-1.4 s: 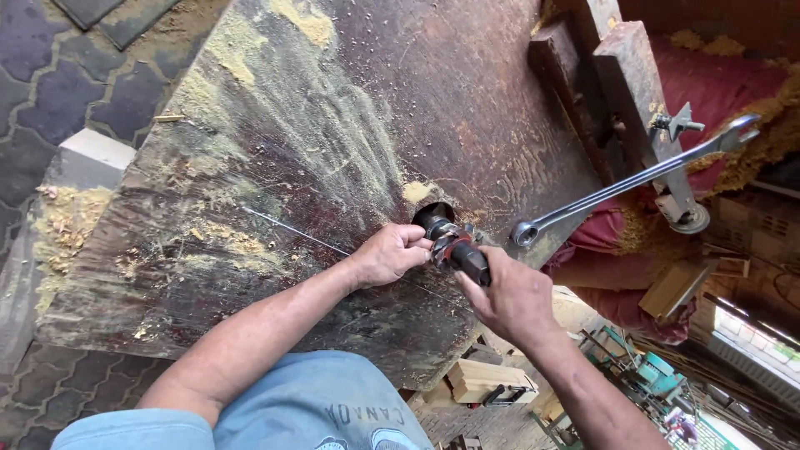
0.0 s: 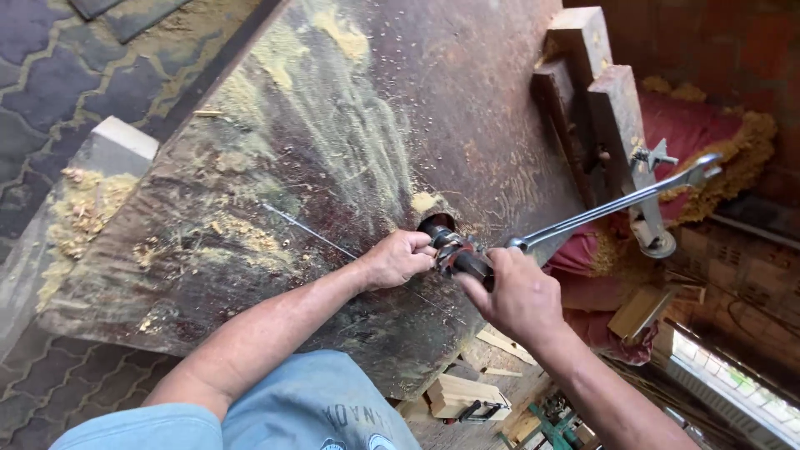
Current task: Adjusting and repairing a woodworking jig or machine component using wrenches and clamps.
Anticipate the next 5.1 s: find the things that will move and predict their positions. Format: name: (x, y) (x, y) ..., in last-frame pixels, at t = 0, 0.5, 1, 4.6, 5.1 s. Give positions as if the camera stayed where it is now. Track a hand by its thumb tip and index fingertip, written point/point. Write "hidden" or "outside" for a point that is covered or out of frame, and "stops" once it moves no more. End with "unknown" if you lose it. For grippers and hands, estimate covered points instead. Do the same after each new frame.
dark steel spindle nut: (472, 266) (469, 265) (490, 288) hidden hidden
left hand: (430, 262)/(418, 264) (432, 263)/(418, 268) (418, 268)/(413, 272) (327, 277)/(331, 281) (336, 276)/(333, 281)
right hand: (457, 278)/(495, 265) (458, 287)/(490, 270) (477, 313)/(512, 279) unknown

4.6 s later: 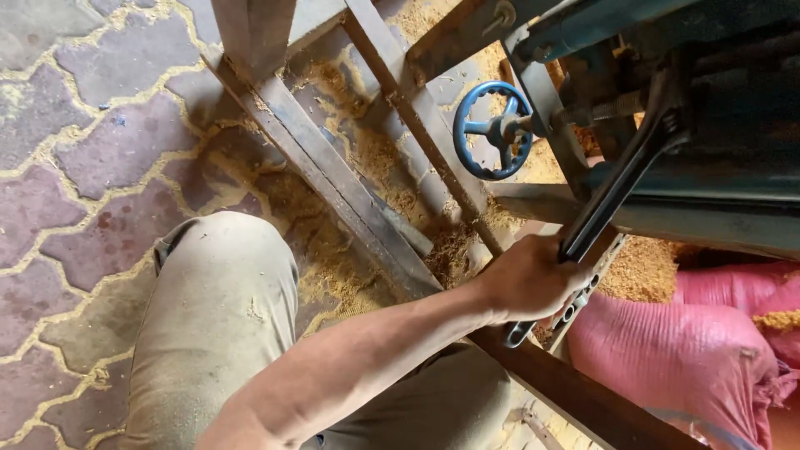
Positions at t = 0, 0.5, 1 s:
left hand: (591, 271)/(585, 289) (595, 278)/(583, 293) (607, 193)/(597, 207)

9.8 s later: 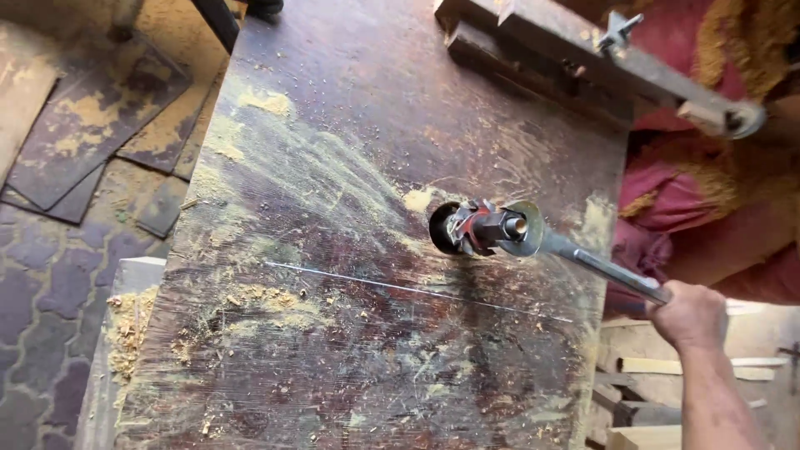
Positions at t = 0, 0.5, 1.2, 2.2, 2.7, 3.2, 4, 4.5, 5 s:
large silver combination wrench: (598, 264) (566, 267) (553, 272) (566, 333) (555, 318) (604, 313) outside outside outside
dark steel spindle nut: (506, 226) (454, 224) (447, 199) (471, 234) (462, 222) (475, 214) hidden hidden hidden
right hand: (649, 278)/(662, 294) (641, 284)/(655, 309) (631, 319)/(628, 331) (632, 415)/(649, 421) (616, 393)/(624, 400) (678, 411)/(678, 407) outside outside outside

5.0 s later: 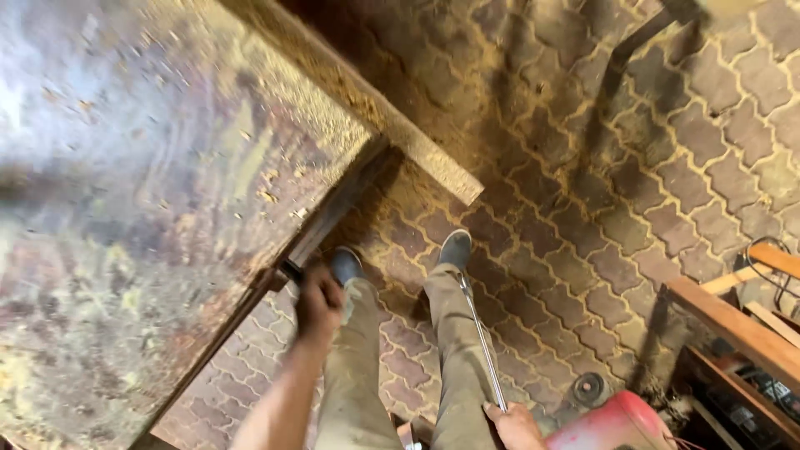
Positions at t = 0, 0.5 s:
large silver combination wrench: (482, 344) (504, 314)
long black wrench: (292, 271) (358, 218)
left hand: (313, 269)/(323, 289) (386, 244)/(374, 250)
right hand: (486, 405)/(494, 414) (504, 377)/(511, 365)

